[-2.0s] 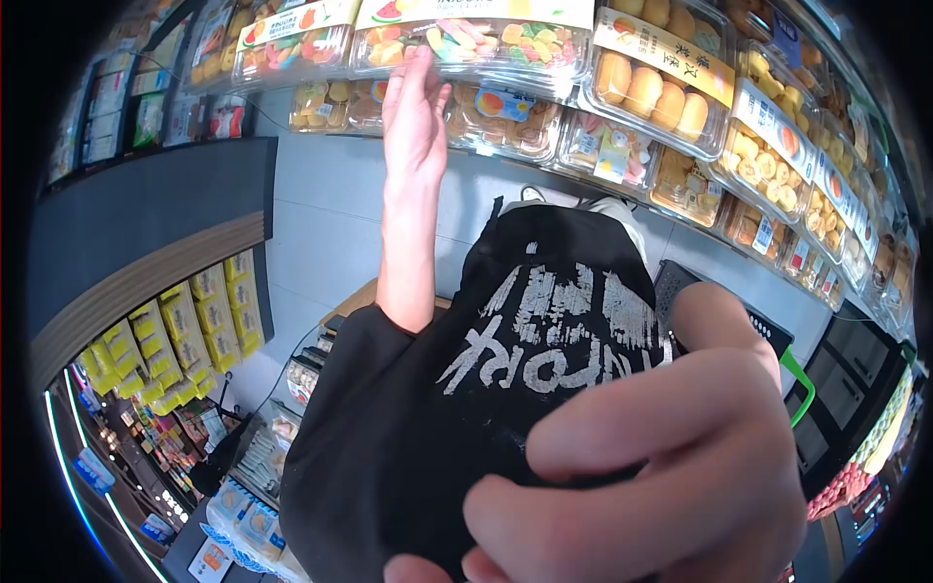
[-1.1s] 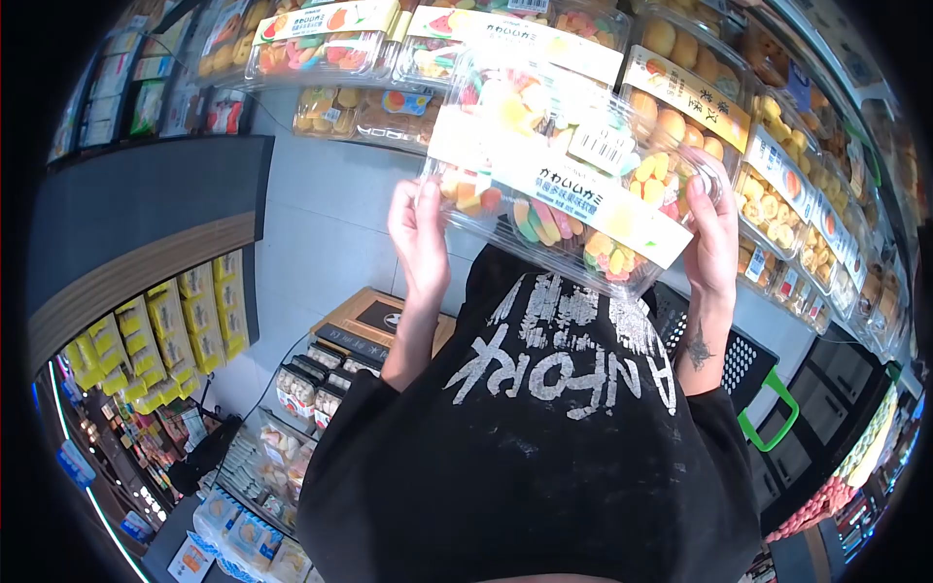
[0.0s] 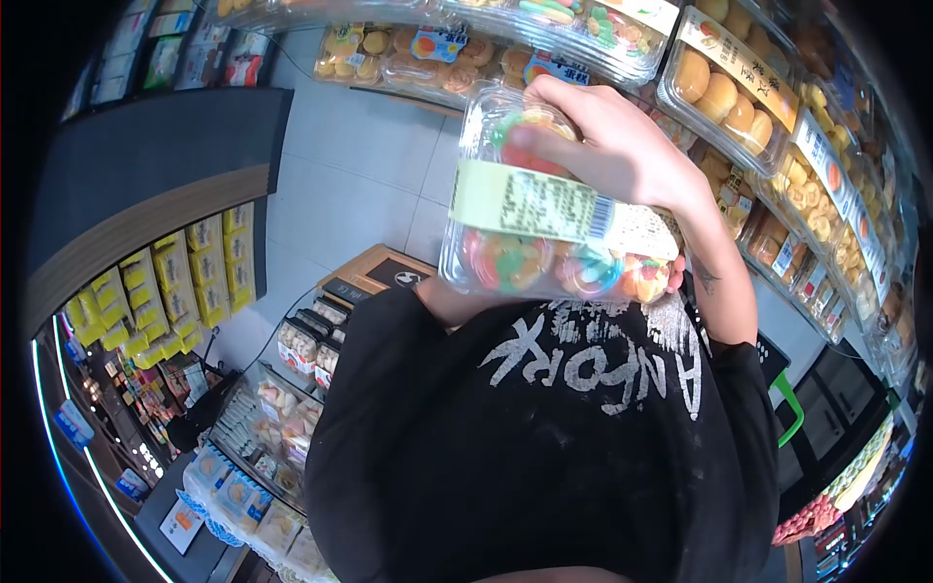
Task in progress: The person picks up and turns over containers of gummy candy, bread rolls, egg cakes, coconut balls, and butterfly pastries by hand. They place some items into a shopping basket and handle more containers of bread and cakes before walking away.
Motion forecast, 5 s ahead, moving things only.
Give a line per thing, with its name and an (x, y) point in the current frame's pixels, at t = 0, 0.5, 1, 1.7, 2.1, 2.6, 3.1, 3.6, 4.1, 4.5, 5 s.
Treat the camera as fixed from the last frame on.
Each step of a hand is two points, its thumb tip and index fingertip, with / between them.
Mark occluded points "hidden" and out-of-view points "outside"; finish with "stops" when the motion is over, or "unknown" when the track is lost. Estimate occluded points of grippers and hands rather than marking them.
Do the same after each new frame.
clear box of gummy candy: (551, 204) (680, 145) outside outside stops
box of bread rolls with yellow label: (736, 73) (736, 73) (736, 73) (736, 73) (736, 73) (730, 118) (733, 218) (696, 208) (750, 271) (745, 150) (734, 106)
left hand: (637, 215)/(679, 235) (553, 109)/(572, 97) (501, 43)/outside (511, 63)/(506, 50) (675, 120)/(688, 115) (664, 137)/(666, 124) (705, 168)/(710, 174) (687, 243)/(691, 293) (706, 233)/(719, 231) (725, 166)/(710, 101) (689, 156)/(676, 129)
right hand: (525, 128)/(545, 116) (829, 158)/(768, 106) (695, 58)/(702, 37) (696, 138)/(698, 116) (774, 206)/(761, 177) (760, 220)/(758, 211) (847, 337)/(842, 279) (824, 189)/(798, 171) (884, 271)/(856, 200) (775, 250)/(776, 211) (761, 205)/(769, 193)

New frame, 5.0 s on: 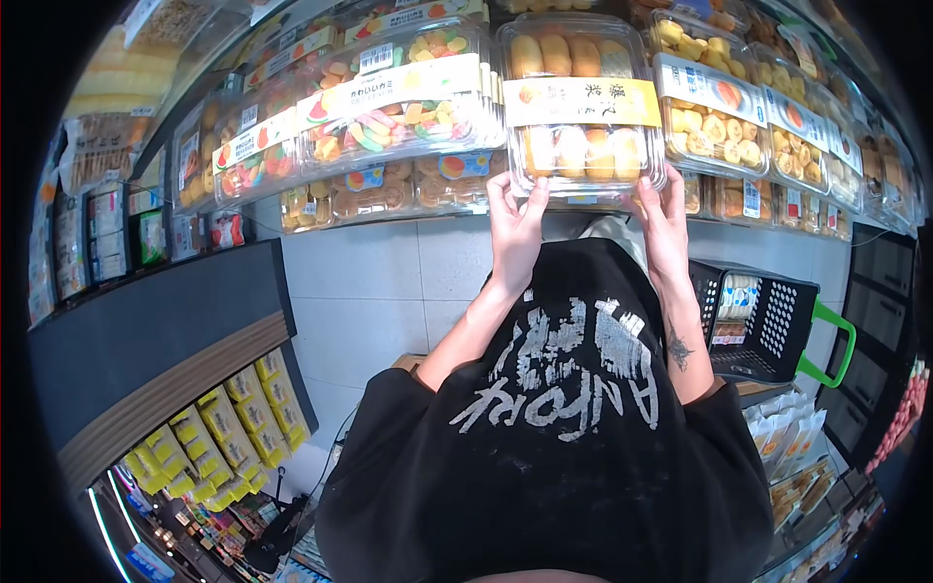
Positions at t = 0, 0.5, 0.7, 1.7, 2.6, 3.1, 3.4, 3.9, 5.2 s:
box of bread rolls with yellow label: (582, 105) (580, 63) (580, 72) stops
box of small egg cakes: (710, 93) (710, 93) (710, 93) (710, 93) (788, 190) (823, 249) (779, 214) (737, 186) (742, 111)
left hand: (543, 187)/(526, 168) (561, 175)/(533, 130) (553, 181)/(525, 137) (678, 175)/(691, 166) (779, 240)/(756, 204) (837, 237)/(849, 194) (778, 272)/(754, 223) (726, 229)/(701, 208) (725, 174)/(721, 172)
right hand: (642, 181)/(654, 161) (610, 169)/(647, 129) (614, 182)/(647, 141) (774, 190)/(759, 182) (822, 252)/(820, 228) (855, 231)/(875, 209) (823, 266)/(818, 225) (785, 226)/(766, 216) (778, 234)/(778, 183)

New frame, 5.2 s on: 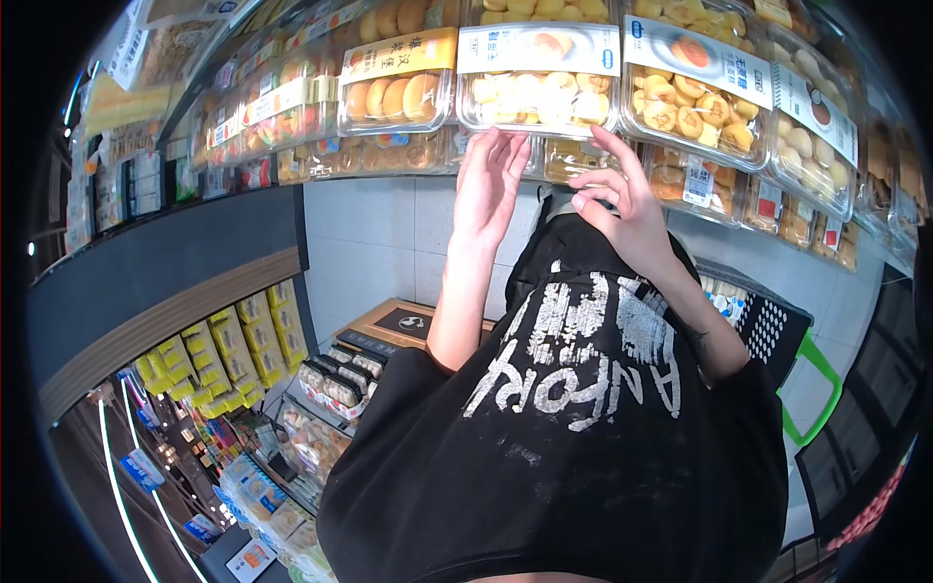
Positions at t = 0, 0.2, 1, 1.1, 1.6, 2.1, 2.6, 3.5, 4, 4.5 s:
box of small egg cakes: (697, 64) (697, 64) (698, 143) (695, 150) (652, 201) (705, 259) (687, 142) (674, 51) (621, 79) (621, 79)
left hand: (490, 132)/(500, 130) (495, 147)/(505, 141) (640, 150)/(668, 159) (642, 153)/(665, 160) (635, 229)/(669, 294) (637, 242)/(670, 260) (646, 195)/(629, 138) (635, 168)/(666, 149) (639, 182)/(651, 168) (514, 272)/(514, 275)
right hand: (576, 203)/(594, 135) (625, 210)/(642, 154) (726, 262)/(717, 249) (744, 311)/(727, 277) (770, 187)/(769, 144) (836, 262)/(804, 175) (749, 247)/(761, 204) (747, 166)/(751, 156) (736, 186)/(740, 174) (644, 331)/(644, 332)

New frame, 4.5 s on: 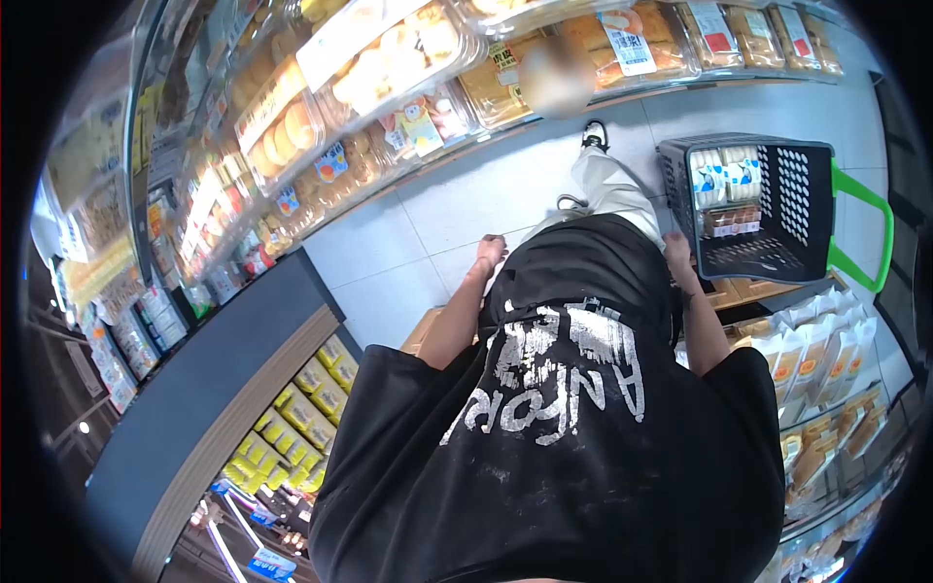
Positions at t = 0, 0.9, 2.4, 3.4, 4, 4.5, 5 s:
left hand: (504, 233)/(507, 235) (511, 262)/(513, 261) (702, 14)/outside unknown
right hand: (664, 233)/(665, 234) (671, 277)/(681, 263) (808, 5)/outside unknown

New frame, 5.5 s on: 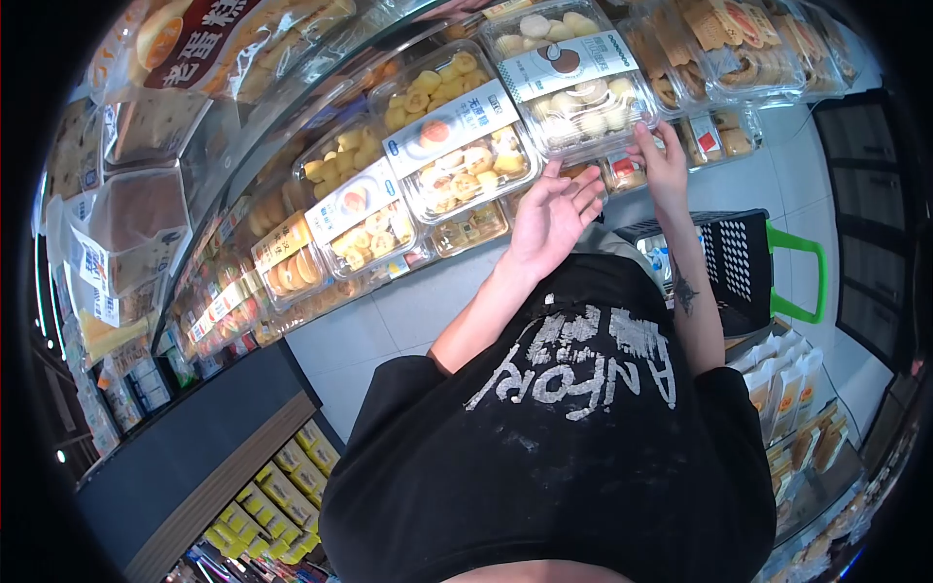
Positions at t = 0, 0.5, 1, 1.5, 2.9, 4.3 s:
box of butterfly pastries: (735, 32) (735, 32) (735, 32) (734, 29) (786, 179) (729, 32)
left hand: (564, 181)/(568, 153) (566, 194)/(576, 172) (693, 154)/(700, 146) (733, 75)/(723, 71) (725, 125)/(737, 104) (674, 150)/(676, 147)
right hand: (640, 126)/(639, 120) (644, 138)/(642, 131) (764, 140)/(763, 120) (804, 110)/(801, 79) (798, 155)/(792, 119) (733, 152)/(715, 139)

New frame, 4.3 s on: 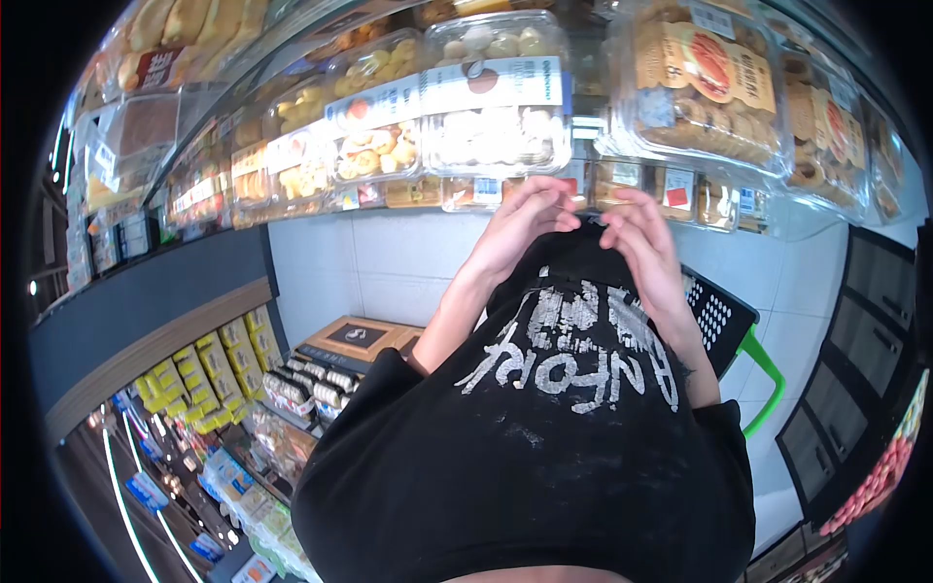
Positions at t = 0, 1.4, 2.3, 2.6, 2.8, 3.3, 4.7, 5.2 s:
box of coconut balls: (493, 87) (473, 147) (530, 112) (519, 88) (517, 74) (540, 86) hidden hidden
clear box of golden square bread: (478, 191) (478, 191) (478, 191) (478, 191) (478, 191) (478, 191) (471, 334) (510, 381)
left hand: (548, 191)/(561, 188) (453, 176)/(491, 223) (443, 212)/(457, 184) (421, 213)/(439, 168) (416, 200)/(434, 152) (463, 213)/(473, 201) (461, 306)/(477, 306) (512, 387)/(529, 397)
right hand: (625, 217)/(618, 195) (472, 69)/(495, 60) (557, 173)/(554, 163) (537, 163)/(551, 157) (528, 148)/(547, 144) (560, 218)/(572, 212) (473, 425)/(483, 386) (452, 348)/(489, 330)

